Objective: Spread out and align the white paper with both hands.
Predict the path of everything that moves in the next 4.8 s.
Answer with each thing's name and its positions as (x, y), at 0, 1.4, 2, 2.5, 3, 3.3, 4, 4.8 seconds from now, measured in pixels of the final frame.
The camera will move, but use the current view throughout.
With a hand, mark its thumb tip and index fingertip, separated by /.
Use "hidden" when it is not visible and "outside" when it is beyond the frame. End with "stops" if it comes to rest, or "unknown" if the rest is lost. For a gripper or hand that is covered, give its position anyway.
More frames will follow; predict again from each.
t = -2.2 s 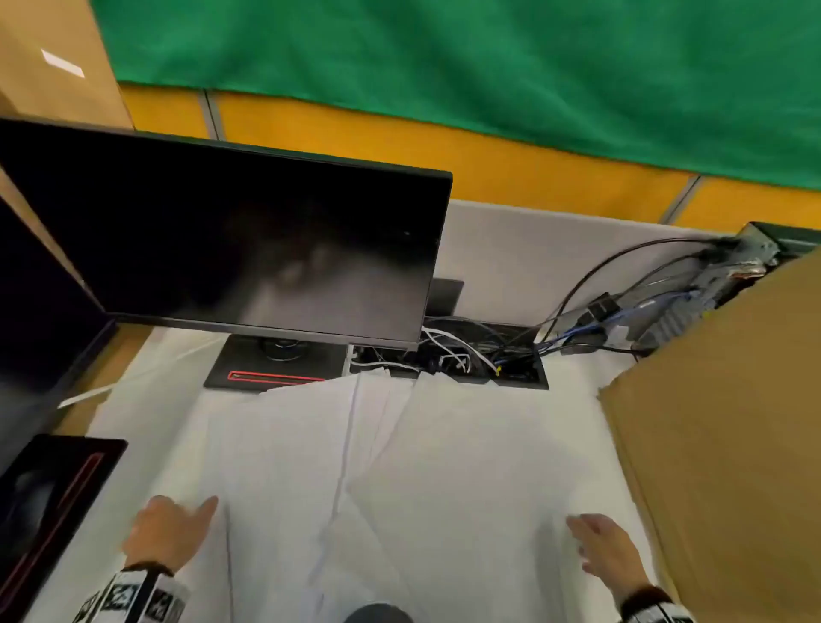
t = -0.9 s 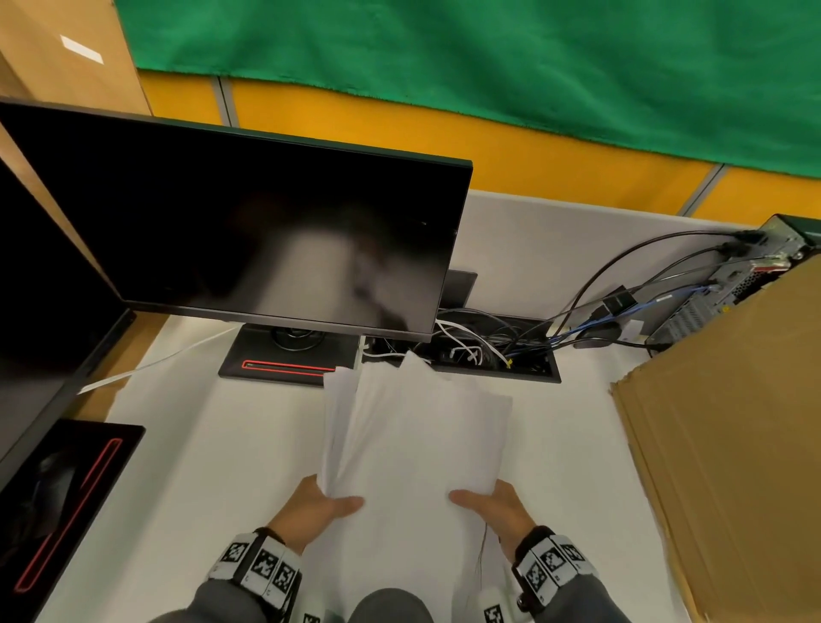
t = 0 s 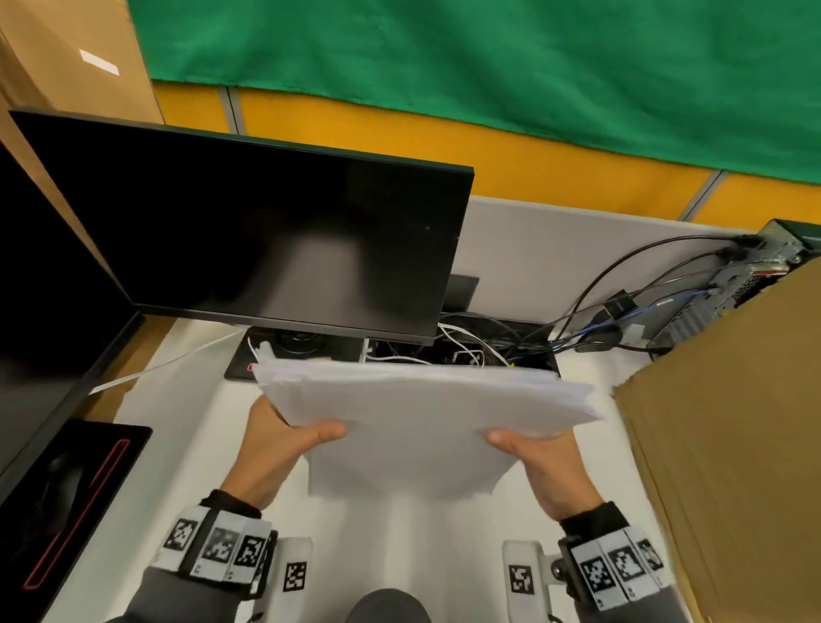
stack of white paper: (413, 430) (412, 443) (414, 436) (414, 441) (410, 453) (412, 450) (413, 438) (416, 443)
left hand: (350, 442)/(336, 383) (334, 372)/(321, 360) (320, 372)/(327, 369) (308, 347)/(307, 349) (361, 419)/(322, 372) (361, 441)/(349, 429) (351, 384)/(328, 365) (379, 363)/(342, 316)
right hand: (489, 449)/(490, 409) (479, 402)/(479, 394) (526, 379)/(525, 430) (531, 350)/(528, 421) (547, 352)/(539, 414) (525, 362)/(521, 402) (492, 400)/(487, 387) (514, 343)/(516, 404)

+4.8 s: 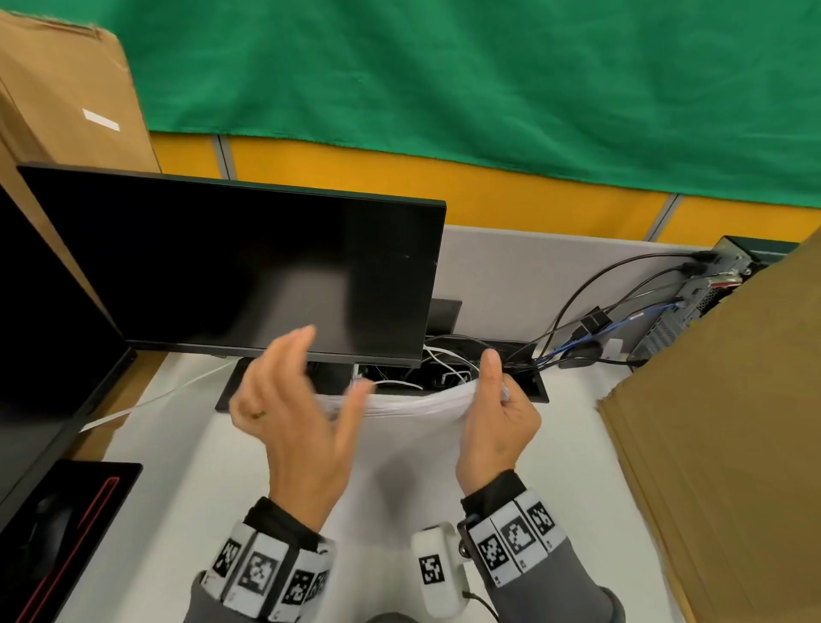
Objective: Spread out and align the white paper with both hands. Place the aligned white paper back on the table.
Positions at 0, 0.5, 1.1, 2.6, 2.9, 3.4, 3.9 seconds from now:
stack of white paper: (404, 460) (359, 416) (395, 431) (387, 478) (386, 472) (389, 471) (406, 453)
left hand: (364, 381)/(329, 340) (312, 383)/(292, 397) (294, 453)/(283, 429) (256, 429)/(258, 430) (253, 426)/(256, 427) (409, 469)/(396, 395) (356, 431)/(361, 430)
right hand: (489, 358)/(494, 415) (466, 417)/(504, 377) (503, 457)/(502, 412) (519, 421)/(517, 459) (518, 419)/(515, 461) (524, 409)/(521, 456) (453, 447)/(453, 434)

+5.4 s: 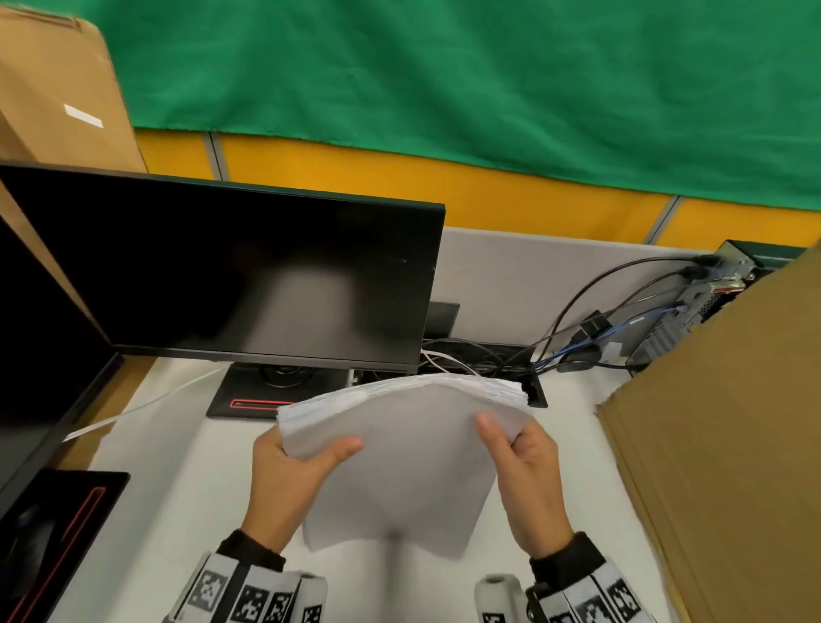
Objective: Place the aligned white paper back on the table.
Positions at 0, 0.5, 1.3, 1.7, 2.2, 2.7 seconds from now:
stack of white paper: (402, 460) (394, 469) (396, 467) (394, 460) (383, 444) (235, 543)
left hand: (368, 443)/(349, 422) (281, 395)/(312, 424) (305, 393)/(314, 391) (334, 472)/(330, 461) (308, 458)/(310, 457) (169, 537)/(143, 535)
right hand: (480, 420)/(471, 406) (496, 386)/(489, 427) (518, 361)/(518, 424) (518, 352)/(509, 412) (442, 453)/(451, 471) (290, 525)/(294, 531)

